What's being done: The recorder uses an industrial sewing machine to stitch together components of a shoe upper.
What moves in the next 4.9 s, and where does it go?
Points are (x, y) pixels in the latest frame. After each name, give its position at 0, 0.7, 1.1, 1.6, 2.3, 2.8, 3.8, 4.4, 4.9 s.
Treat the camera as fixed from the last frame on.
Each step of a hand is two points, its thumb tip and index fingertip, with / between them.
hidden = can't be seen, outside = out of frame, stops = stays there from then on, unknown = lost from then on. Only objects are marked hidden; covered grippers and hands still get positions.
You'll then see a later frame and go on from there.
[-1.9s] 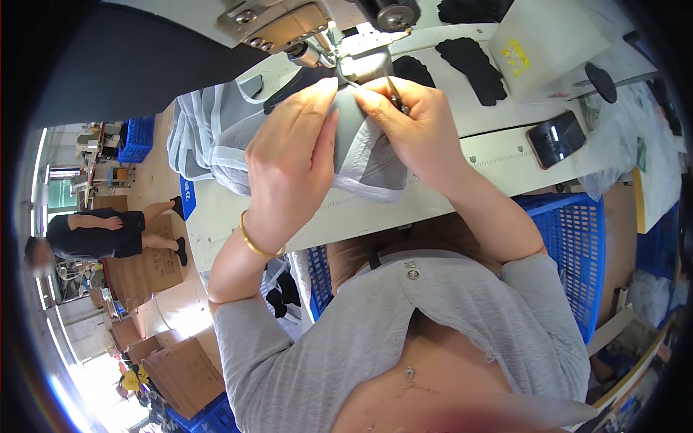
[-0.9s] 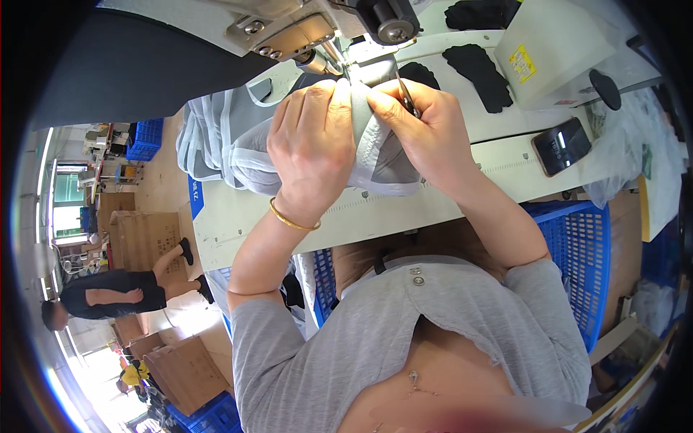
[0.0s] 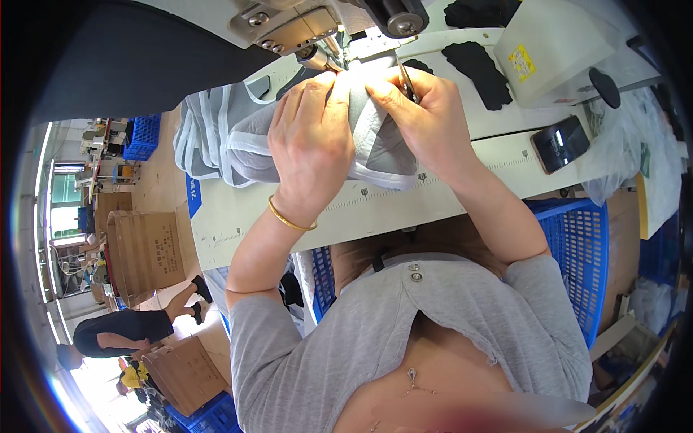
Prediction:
gray shoe upper with white trim and black lining: (364, 130) (323, 124) (333, 197) (360, 224) (357, 221) (357, 216) (359, 212) (360, 208) (298, 142)
metal thread snips: (408, 84) (399, 93) (385, 179) (411, 142) (434, 181) (440, 174) (431, 184) (437, 189) (408, 129)
left hand: (333, 98)/(345, 79) (307, 135)/(299, 117) (307, 183)/(317, 183) (396, 212)/(390, 210) (359, 166)/(376, 163) (382, 191)/(377, 186) (372, 189)/(364, 179) (358, 186)/(355, 177) (331, 93)/(331, 88)
right hand: (372, 86)/(386, 101) (360, 104)/(362, 109) (378, 219)/(374, 199) (404, 178)/(391, 167) (407, 184)/(395, 180) (410, 175)/(401, 167) (414, 191)/(406, 178) (420, 192)/(410, 180) (367, 129)/(361, 134)

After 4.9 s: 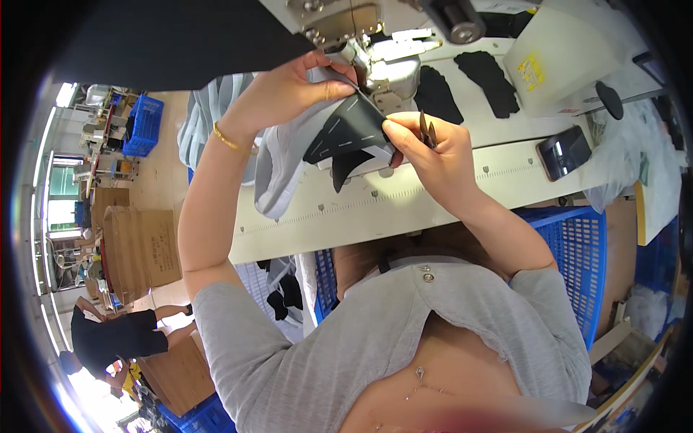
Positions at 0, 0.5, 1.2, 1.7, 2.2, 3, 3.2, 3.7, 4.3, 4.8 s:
gray shoe upper with white trim and black lining: (316, 139) (313, 102) (346, 90) (300, 86) (283, 86) (284, 76) (282, 76) (283, 73) (309, 59) (342, 79)
metal thread snips: (427, 131) (433, 104) (429, 106) (424, 98) (402, 111) (402, 100) (399, 107) (399, 109) (385, 108) (426, 138)
left hand: (351, 91)/(350, 86) (330, 55)/(332, 48) (329, 106)/(329, 83) (363, 112)/(366, 86) (357, 104)/(373, 82) (357, 106)/(367, 79) (357, 112)/(368, 84) (354, 112)/(363, 81) (344, 108)/(357, 77) (339, 98)/(330, 60)
right hand: (386, 129)/(380, 134) (392, 99)/(382, 106) (390, 99)/(383, 108) (383, 94)/(373, 101) (378, 106)/(375, 113) (373, 99)/(362, 109) (372, 109)/(359, 111) (371, 109)/(354, 101) (358, 114)/(342, 93) (397, 118)/(381, 109)

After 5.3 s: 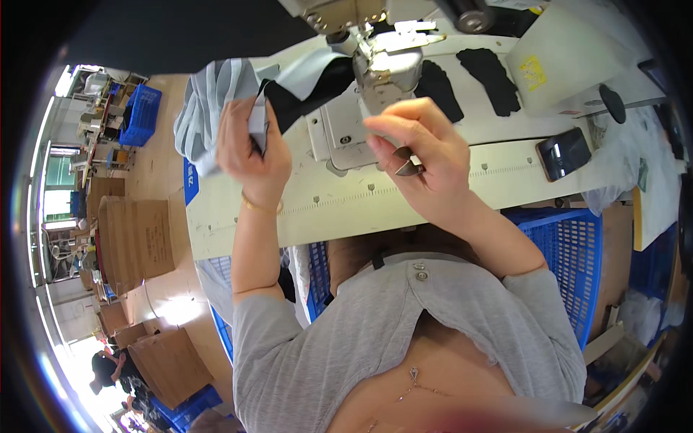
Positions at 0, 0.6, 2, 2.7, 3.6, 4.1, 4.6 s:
gray shoe upper with white trim and black lining: (290, 92) (355, 206) (374, 188) (394, 185) (405, 197) (386, 195) (321, 221)
metal thread snips: (408, 166) (392, 155) (400, 154) (421, 109) (394, 142) (378, 162) (406, 169)
left hand: (264, 101)/(259, 97) (343, 150)/(351, 155) (360, 144)/(366, 145) (369, 155)/(357, 145) (365, 147)/(367, 134) (353, 147)/(352, 138) (262, 211)/(261, 190)
right hand: (369, 153)/(372, 126) (386, 166)/(394, 145) (403, 165)/(400, 139) (394, 121)/(405, 127) (387, 137)/(400, 118) (380, 179)/(391, 157) (398, 179)/(396, 169)

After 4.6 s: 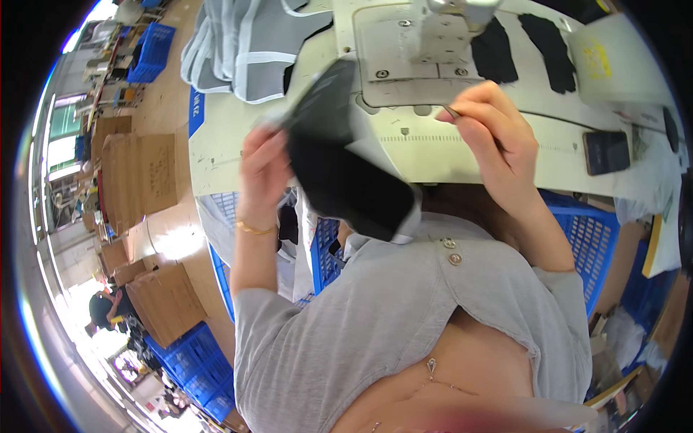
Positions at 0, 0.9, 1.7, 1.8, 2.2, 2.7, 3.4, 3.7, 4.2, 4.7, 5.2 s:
gray shoe upper with white trim and black lining: (269, 45) (312, 75) (407, 164) (408, 181) (442, 165) (435, 146) (461, 156) (461, 161) (475, 176) (463, 175) (464, 177)
metal thread snips: (459, 117) (469, 100) (440, 152) (446, 167) (456, 154) (548, 39) (540, 56) (552, 60) (496, 112) (469, 108) (463, 108)
black fabric piece: (549, 51) (549, 51) (549, 51) (549, 51) (549, 51) (541, 48) (533, 59) (536, 63) (450, 168) stops
left hand: (274, 144)/(275, 121) (338, 84)/(336, 75) (354, 143)/(366, 130) (357, 155)/(370, 147) (402, 134)/(420, 112) (403, 91)/(400, 98) (422, 92)/(420, 98) (426, 91)/(423, 99) (414, 88)/(427, 99) (408, 100)/(420, 101) (398, 100)/(418, 101)
right hand: (448, 126)/(447, 115) (439, 102)/(440, 85) (429, 161)/(426, 136) (440, 171)/(434, 155) (451, 162)/(444, 157) (551, 48)/(555, 38) (539, 60)/(545, 55) (547, 63)/(552, 60) (463, 128)/(462, 120) (448, 116)/(451, 110) (450, 121)/(451, 113)

